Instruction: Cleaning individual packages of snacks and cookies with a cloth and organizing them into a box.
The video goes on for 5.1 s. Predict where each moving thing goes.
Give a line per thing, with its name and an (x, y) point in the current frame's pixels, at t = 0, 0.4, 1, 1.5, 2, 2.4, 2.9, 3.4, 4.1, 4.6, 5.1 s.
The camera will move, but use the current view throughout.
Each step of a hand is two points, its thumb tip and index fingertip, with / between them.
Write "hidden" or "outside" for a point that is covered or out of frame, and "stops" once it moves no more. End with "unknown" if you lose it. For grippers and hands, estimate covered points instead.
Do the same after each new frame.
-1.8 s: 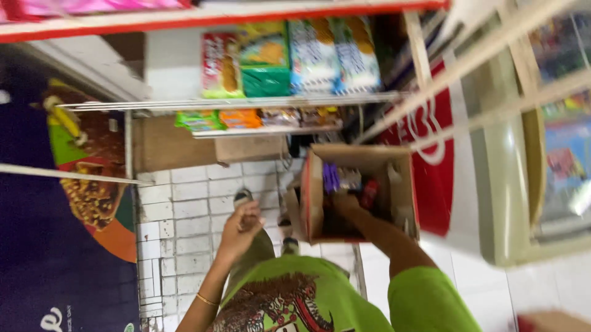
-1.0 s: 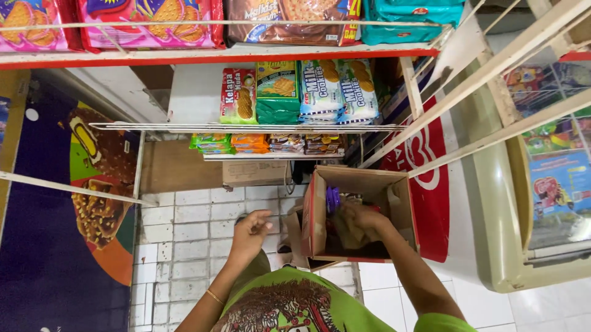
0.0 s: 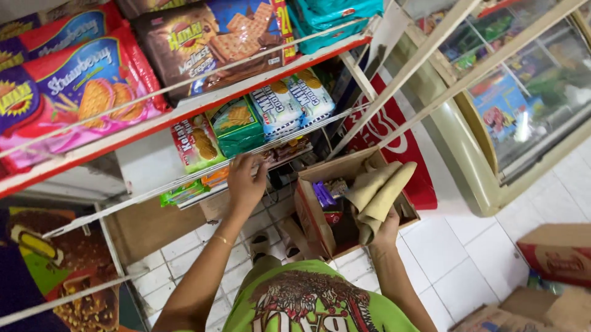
beige cleaning cloth: (379, 196) (387, 218) (327, 211) (320, 173) (344, 185) (368, 190) (333, 207) (314, 198) (312, 261) (357, 188) (344, 241)
blue-white Milk Cookies pack: (275, 109) (275, 109) (271, 107) (299, 187) (307, 202) (321, 210) (302, 199) (303, 187) (299, 189) (314, 221) (315, 207)
left hand: (269, 164)/(265, 161) (284, 132)/(290, 101) (287, 134)/(301, 108) (288, 229)/(310, 212) (281, 209)/(295, 202) (310, 238)/(311, 219) (299, 226)/(301, 200) (295, 215)/(291, 187) (294, 212)/(278, 180) (314, 255)/(305, 196) (302, 225)/(296, 180)
right hand: (387, 204)/(379, 196) (400, 222)/(385, 209) (333, 214)/(332, 207) (325, 184)/(305, 182) (323, 208)/(336, 177) (367, 203)/(371, 193) (336, 229)/(341, 212) (310, 226)/(310, 200) (324, 271)/(323, 257) (353, 198)/(352, 190) (342, 202)/(338, 198)

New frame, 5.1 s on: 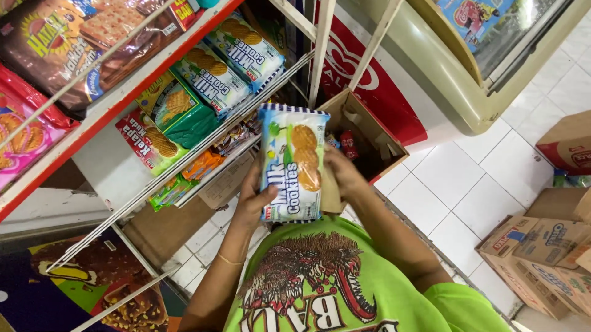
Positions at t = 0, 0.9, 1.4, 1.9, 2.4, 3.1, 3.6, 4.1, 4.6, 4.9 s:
beige cleaning cloth: (331, 189) (297, 177) (334, 155) (330, 147) (329, 132) (350, 129) (378, 117) (365, 115) (356, 133) (372, 148)
blue-white Milk Cookies pack: (293, 164) (260, 166) (284, 175) (305, 187) (315, 164) (308, 115) (294, 119) (329, 113) (336, 131) (330, 140)
left hand: (278, 186)/(261, 142) (242, 162)/(258, 142) (249, 159)/(267, 145) (275, 163)/(294, 140) (287, 139)/(308, 144) (308, 124)/(256, 111) (277, 126)/(273, 123) (332, 140)/(311, 115) (346, 146)/(329, 123) (328, 156)/(316, 133)
right hand: (318, 151)/(313, 148) (294, 188)/(285, 176) (329, 178)/(326, 164) (326, 155)/(325, 144) (318, 138)/(319, 123) (330, 166)/(337, 118) (372, 108)/(378, 105) (373, 136)/(338, 82) (354, 143)/(338, 115) (348, 154)/(339, 130)

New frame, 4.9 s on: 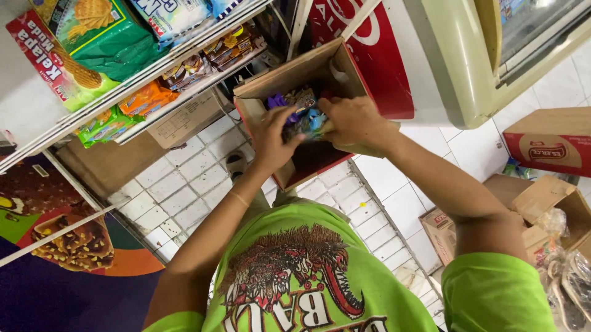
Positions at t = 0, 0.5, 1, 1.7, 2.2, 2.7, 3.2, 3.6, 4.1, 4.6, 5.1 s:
beige cleaning cloth: (356, 140) (334, 135) hidden hidden (348, 126) (358, 160) (289, 139) (280, 108) (271, 111) (257, 116) (205, 154)
blue-white Milk Cookies pack: (310, 123) (291, 141) hidden hidden (294, 144) stops
blue-white Milk Cookies pack: (227, 5) (227, 5) (227, 5) (227, 5) outside outside outside (191, 102) (179, 140) (67, 187) (117, 171)
left hand: (306, 137)/(297, 109) (292, 180)/(292, 163) (281, 183)/(281, 173) (210, 114)/(210, 107) outside (237, 9)/outside (232, 16)/outside (242, 161)/(264, 137) (216, 141)/(229, 128) (221, 160)/(205, 128) (236, 171)/(219, 143)
right hand: (328, 140)/(325, 110) (299, 140)/(303, 136) (287, 144)/(289, 136) (280, 138)/(282, 139) (379, 105)/(354, 120) (381, 150)/(361, 129) (294, 125)/(308, 115) (298, 100)/(290, 94) (292, 126)/(276, 99) (234, 152)/(251, 98) (221, 181)/(217, 162)

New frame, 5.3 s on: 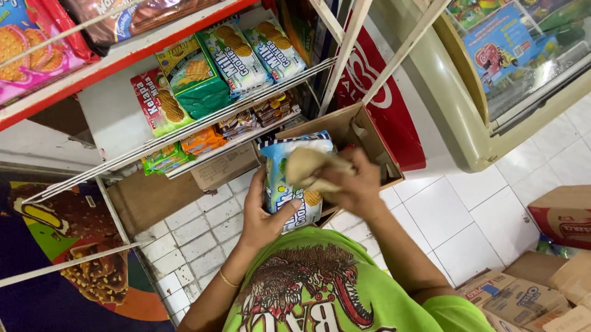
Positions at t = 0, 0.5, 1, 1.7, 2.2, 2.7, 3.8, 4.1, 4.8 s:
beige cleaning cloth: (312, 169) (391, 155) (360, 168) (356, 156) (200, 190) (114, 286) (98, 299) (31, 291) (69, 288)
blue-white Milk Cookies pack: (295, 180) (323, 194) (337, 211) (310, 208) (200, 246) (40, 290) (30, 301) (72, 316) (88, 290)
left hand: (298, 200)/(277, 162) (316, 216)/(304, 176) (325, 233)/(321, 194) (312, 218)/(285, 188) (194, 249)/(180, 229) (7, 325)/(30, 294) outside/(36, 278) (22, 315)/(72, 294) (50, 296)/(100, 265)
right hand: (319, 185)/(317, 176) (393, 175)/(398, 151) (362, 190)/(361, 174) (348, 176)/(349, 166) (207, 220)/(204, 212) (138, 294)/(118, 291) (109, 331)/(116, 305) (53, 313)/(59, 290) (64, 303)/(64, 284)

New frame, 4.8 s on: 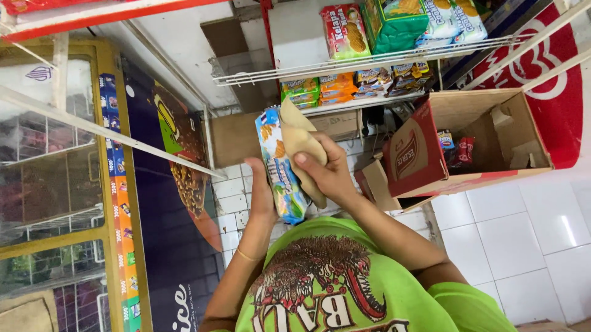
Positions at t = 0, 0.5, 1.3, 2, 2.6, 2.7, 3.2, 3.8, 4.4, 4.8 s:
beige cleaning cloth: (303, 148) (283, 178) (310, 123) (326, 97) (405, 92) (432, 99) (572, 86) (501, 117) (446, 148) (418, 167)
blue-white Milk Cookies pack: (280, 166) (248, 151) (281, 169) (300, 166) (367, 109) (389, 105) (479, 94) (480, 126) hidden hidden
left hand: (252, 160)/(280, 154) (219, 149)/(243, 135) (244, 157)/(265, 155) (270, 152)/(288, 152) (356, 95)/(366, 102) (384, 89)/(386, 89) (489, 124)/(467, 67) (487, 154)/(483, 99) (420, 133)/(418, 114) (392, 141)/(389, 125)
right hand: (296, 158)/(299, 143) (289, 204)/(285, 192) (316, 128)/(319, 119) (336, 111)/(333, 107) (392, 122)/(401, 109) (409, 128)/(421, 106) (549, 89)/(572, 67) (492, 139)/(507, 112) (442, 164)/(453, 144) (427, 173)/(428, 164)

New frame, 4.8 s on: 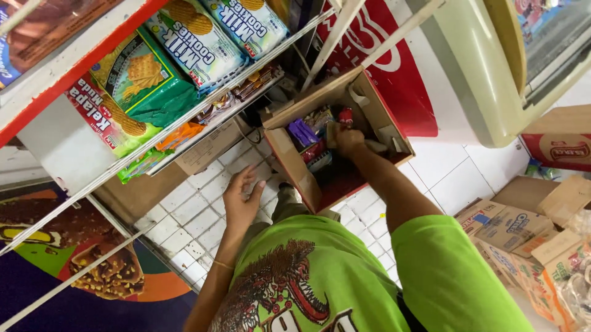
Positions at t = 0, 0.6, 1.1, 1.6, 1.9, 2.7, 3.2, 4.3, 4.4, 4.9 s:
beige cleaning cloth: (332, 136) (325, 138) (294, 108) (240, 65) (250, 72) (258, 134) (295, 152) (208, 145) (127, 206) (119, 204)
blue-white Milk Cookies pack: (197, 41) (197, 41) (197, 41) (197, 41) (166, 69) (194, 111) (189, 161) (138, 245) (139, 266) (142, 260)
left hand: (264, 183)/(253, 166) (258, 163)/(255, 156) (237, 97)/(198, 68) (223, 96)/(215, 76) (221, 103)/(213, 90) (224, 113)/(213, 104) (230, 168)/(210, 131) (194, 244)/(168, 198) (193, 246)/(169, 201) (192, 259)/(163, 208)
right hand: (342, 138)/(340, 128) (325, 140)/(329, 135) (290, 104)/(291, 89) (217, 53)/(232, 37) (225, 66)/(234, 54) (242, 120)/(254, 111) (286, 146)/(313, 122) (201, 185)/(198, 162) (162, 217)/(152, 193) (147, 215)/(143, 201)

